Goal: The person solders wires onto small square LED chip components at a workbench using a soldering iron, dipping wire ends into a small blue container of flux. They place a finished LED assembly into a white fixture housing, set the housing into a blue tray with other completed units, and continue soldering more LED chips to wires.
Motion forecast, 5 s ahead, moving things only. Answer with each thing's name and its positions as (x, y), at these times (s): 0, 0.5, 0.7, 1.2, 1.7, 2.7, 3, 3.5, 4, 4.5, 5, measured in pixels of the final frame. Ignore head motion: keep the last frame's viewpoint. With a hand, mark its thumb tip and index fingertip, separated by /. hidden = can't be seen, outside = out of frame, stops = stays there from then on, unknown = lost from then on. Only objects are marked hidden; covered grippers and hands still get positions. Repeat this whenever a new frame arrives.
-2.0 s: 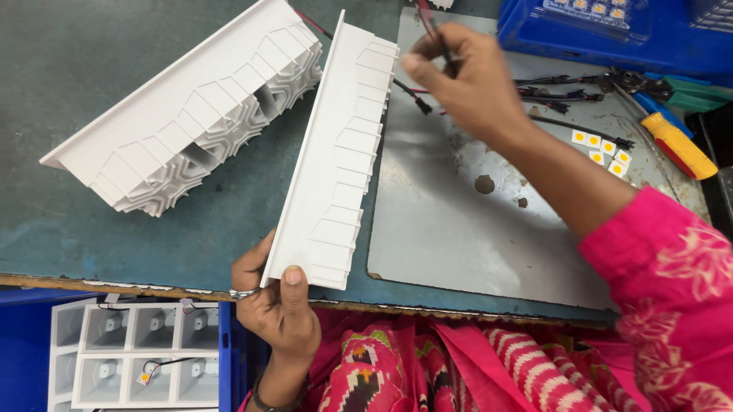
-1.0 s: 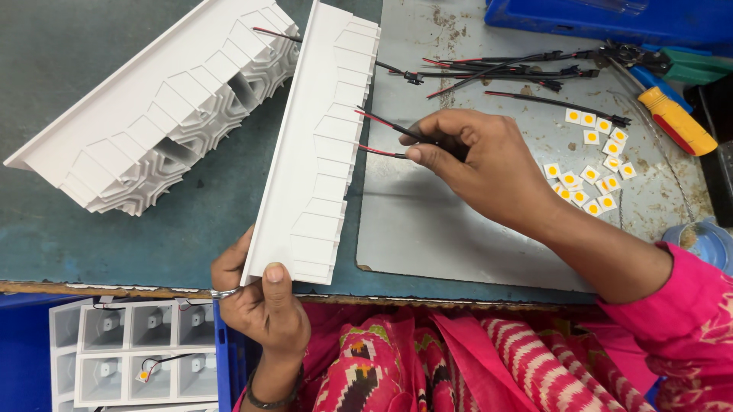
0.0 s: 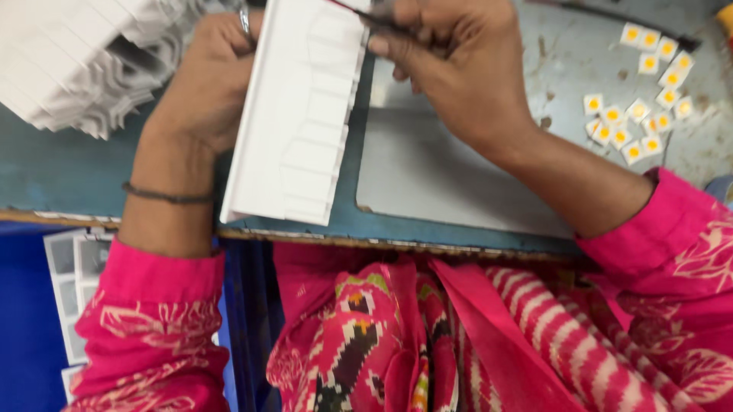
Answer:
white three-cell fixture housing: (300, 97) (303, 89) (312, 74) (305, 62) (303, 65) (307, 65) (311, 70) (311, 81) (323, 48) (323, 48) (298, 32)
white three-cell fixture housing: (86, 46) (86, 46) (86, 46) (86, 46) (86, 46) (86, 46) (86, 46) (86, 46) (86, 46) (86, 46) outside
black-sleeved connector wire: (390, 65) (401, 78) (384, 52) (377, 50) (377, 50) (377, 50) (377, 50) (377, 50) (377, 50) (377, 50) (359, 44)
black-sleeved connector wire: (384, 21) (399, 90) (405, 117) (418, 179) (415, 179) (409, 181) (394, 180) (351, 153) (253, 118) (235, 137) (181, 134)
left hand: (296, 53)/(307, 51) (256, 18)/(261, 24) (220, 28)/(219, 40) (245, 88)/(241, 90) (244, 94)/(244, 97) (266, 129)/(266, 117) (280, 150)/(283, 139) (284, 140)/(285, 131) (226, 98)/(175, 66) outside outside
right hand: (378, 43)/(394, 41) (398, 23)/(406, 38) (469, 27)/(491, 51) (450, 190)/(442, 180) (449, 192)/(439, 182) (446, 192)/(433, 181) (415, 184)/(413, 167) (368, 166)/(365, 123) outside (452, 33)/outside (307, 225)/(332, 97)

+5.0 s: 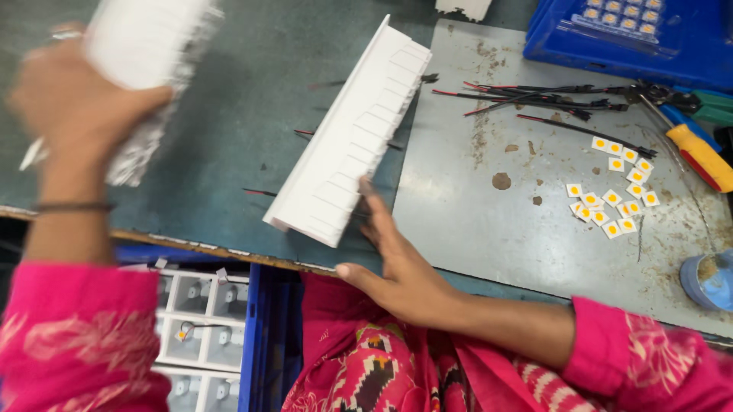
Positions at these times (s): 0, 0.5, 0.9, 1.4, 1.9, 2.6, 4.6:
white three-cell fixture housing: (353, 135) (325, 52) (316, 69) stops
white three-cell fixture housing: (137, 63) (185, 161) (387, 184) (420, 192) (420, 185) (419, 184) (397, 209)
black-sleeved connector wire: (393, 145) (354, 112) (323, 87) (323, 87) (323, 87) (323, 87) hidden
black-sleeved connector wire: (266, 192) (258, 147) (251, 106) (251, 106) (251, 106) (251, 106) hidden
black-sleeved connector wire: hidden hidden hidden (593, 63) (523, 187) (513, 198) hidden
black-sleeved connector wire: hidden hidden hidden (610, 68) (546, 194) (536, 204) hidden
left hand: (166, 93)/(106, 57) (194, 273)/(138, 194) (383, 217)/(354, 156) (364, 234)/(334, 180) (365, 221)/(342, 190) (366, 222)/(341, 190) (377, 217)/(351, 183)
right hand: (340, 269)/(369, 177) (365, 138)/(336, 87) (533, 100)/(530, 80) (597, 79)/(610, 79) (568, 236)/(564, 237) (565, 248)/(563, 243) unknown

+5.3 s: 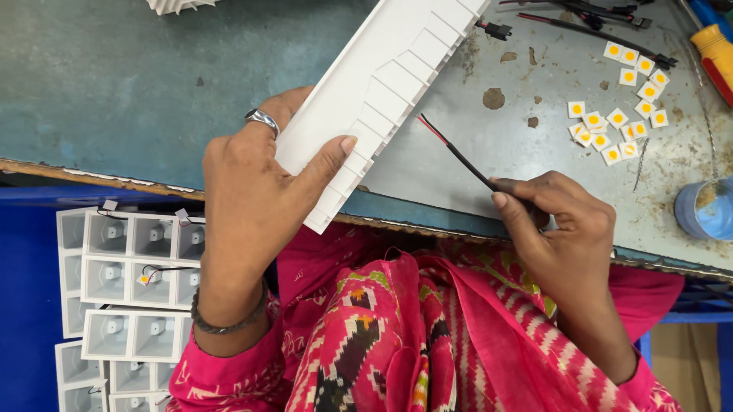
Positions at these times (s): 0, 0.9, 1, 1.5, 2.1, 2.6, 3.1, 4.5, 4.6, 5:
white three-cell fixture housing: (384, 86) (377, 97) (376, 98) (368, 101) (375, 94) (381, 86) (387, 77) (361, 107) (359, 104) (356, 111)
black-sleeved connector wire: (470, 166) (435, 129) (433, 127) (433, 123) (437, 124) (434, 124) (434, 122) (438, 112) (439, 106) (439, 106)
black-sleeved connector wire: hidden hidden hidden hidden hidden hidden (419, 235) (360, 213) (358, 212) (386, 208)
left hand: (348, 135)/(317, 95) (349, 135)/(315, 95) (346, 137)/(313, 98) (351, 134)/(316, 90) (349, 138)/(317, 92) (347, 134)/(316, 94) (334, 122)/(315, 94) (256, 116)/(305, 106) (264, 131)/(296, 109) (294, 162)/(312, 127)
right hand: (500, 194)/(503, 180) (462, 152)/(475, 139) (456, 145)/(470, 133) (477, 135)/(502, 83) (629, 22)/(624, 12) outside (439, 255)/(444, 240) (367, 195)/(385, 150) (367, 197)/(379, 147) (420, 251)/(412, 190)

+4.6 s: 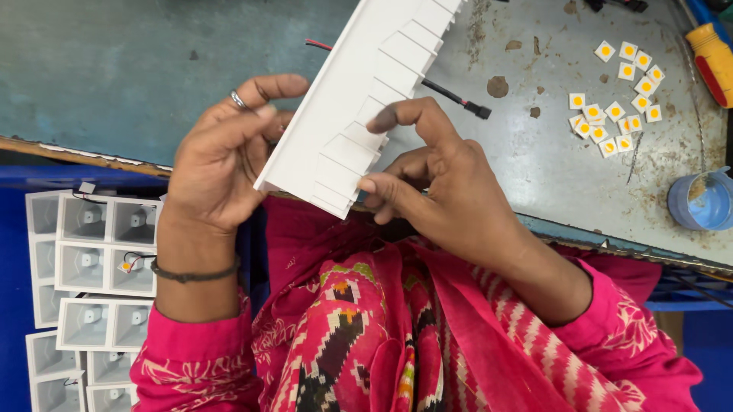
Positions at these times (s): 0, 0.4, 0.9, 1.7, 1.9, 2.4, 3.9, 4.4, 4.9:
white three-cell fixture housing: (366, 86) (361, 94) (357, 97) (341, 83) (353, 71) (307, 45) (340, 52) stops
black-sleeved connector wire: hidden hidden hidden outside outside (429, 41) (523, 98) stops
black-sleeved connector wire: (444, 92) (442, 92) (442, 91) (408, 87) (408, 80) (331, 38) (395, 95) (381, 94) (419, 103)
black-sleeved connector wire: (362, 197) (388, 195) (367, 179) (342, 172) (340, 173) (183, 79) (331, 114) stops
left hand: (265, 111)/(298, 90) (294, 145)/(312, 110) (286, 159)/(298, 138) (214, 78)/(221, 75) (303, 93)/(302, 81) (318, 99)/(312, 77) (426, 161)/(425, 141) (413, 159)/(411, 147) (449, 176)/(445, 157)
right hand: (370, 182)/(382, 132) (422, 237)/(415, 177) (367, 185)/(372, 159) (432, 166)/(476, 77) (510, 140)/(555, 60) (588, 181)/(667, 124) unknown

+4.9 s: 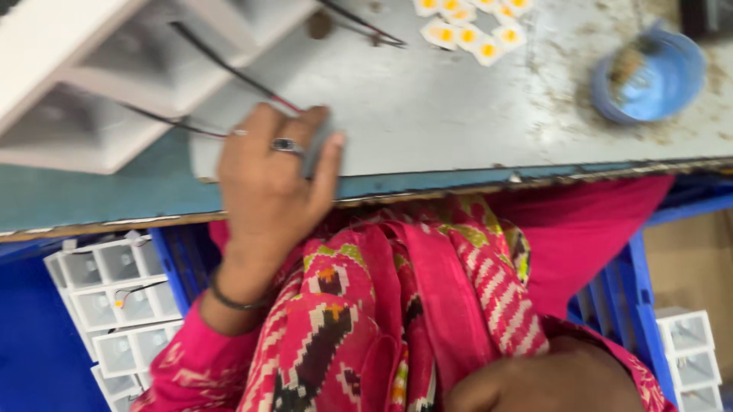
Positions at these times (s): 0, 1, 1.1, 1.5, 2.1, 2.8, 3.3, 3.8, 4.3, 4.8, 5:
black-sleeved connector wire: (349, 17) (387, 6) (381, 13) (376, 15) (379, 68) (393, 79) (398, 79) (400, 76) (398, 77) (377, 82) (382, 77)
black-sleeved connector wire: (235, 71) (148, 50) stops
small blue flux container: (648, 77) (648, 77) (648, 77) (648, 77) (518, 66) (441, 60) (432, 60) (440, 60) (439, 57) (460, 49) (451, 51)
left hand: (335, 138)/(320, 118) (383, 21)/(390, 0) (380, 27)/(379, 4) (366, 26)/(364, 15) (383, 71)/(376, 66) (392, 87)/(383, 88) (394, 86)/(382, 85) (397, 83)/(384, 81) (394, 84)/(384, 81) (386, 83)/(383, 75) (385, 81)/(378, 74)

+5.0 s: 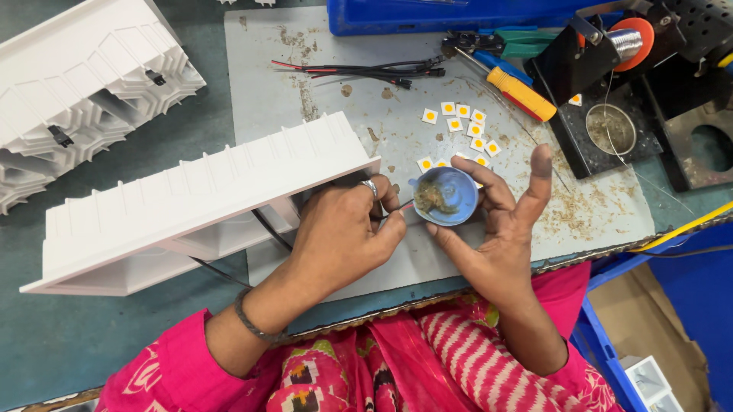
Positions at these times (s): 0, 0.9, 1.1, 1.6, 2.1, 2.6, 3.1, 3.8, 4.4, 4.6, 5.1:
black-sleeved connector wire: (392, 212) (389, 210) (390, 212) (388, 211) (390, 210) (391, 207) (388, 207) (387, 203) (380, 182) (379, 187) (365, 229)
small blue flux container: (446, 196) (462, 187) (462, 192) (452, 198) (453, 199) (451, 201) (449, 202) (486, 191) (567, 189) stops
square white and yellow LED chip: hidden (426, 164) (426, 164) (426, 164) (426, 164) (426, 164) (426, 164) (426, 164) (426, 164) (412, 195) (416, 212)
left hand: (399, 216)/(389, 210) (402, 213)/(397, 205) (400, 215)/(400, 210) (399, 213)/(398, 208) (399, 211)/(398, 204) (398, 209)/(397, 202) (397, 209)/(394, 203) (395, 206)/(392, 199) (391, 188)/(386, 181) (392, 191)/(387, 184) (380, 237)/(370, 228)
right hand: (433, 224)/(543, 152) (444, 216)/(560, 157) (446, 220)/(565, 166) (439, 226)/(559, 169) (439, 227)/(558, 168) (439, 230)/(556, 169) (437, 231)/(550, 168) (467, 220)/(586, 161) (465, 198)/(492, 145) (443, 198)/(437, 153) (421, 223)/(442, 165)

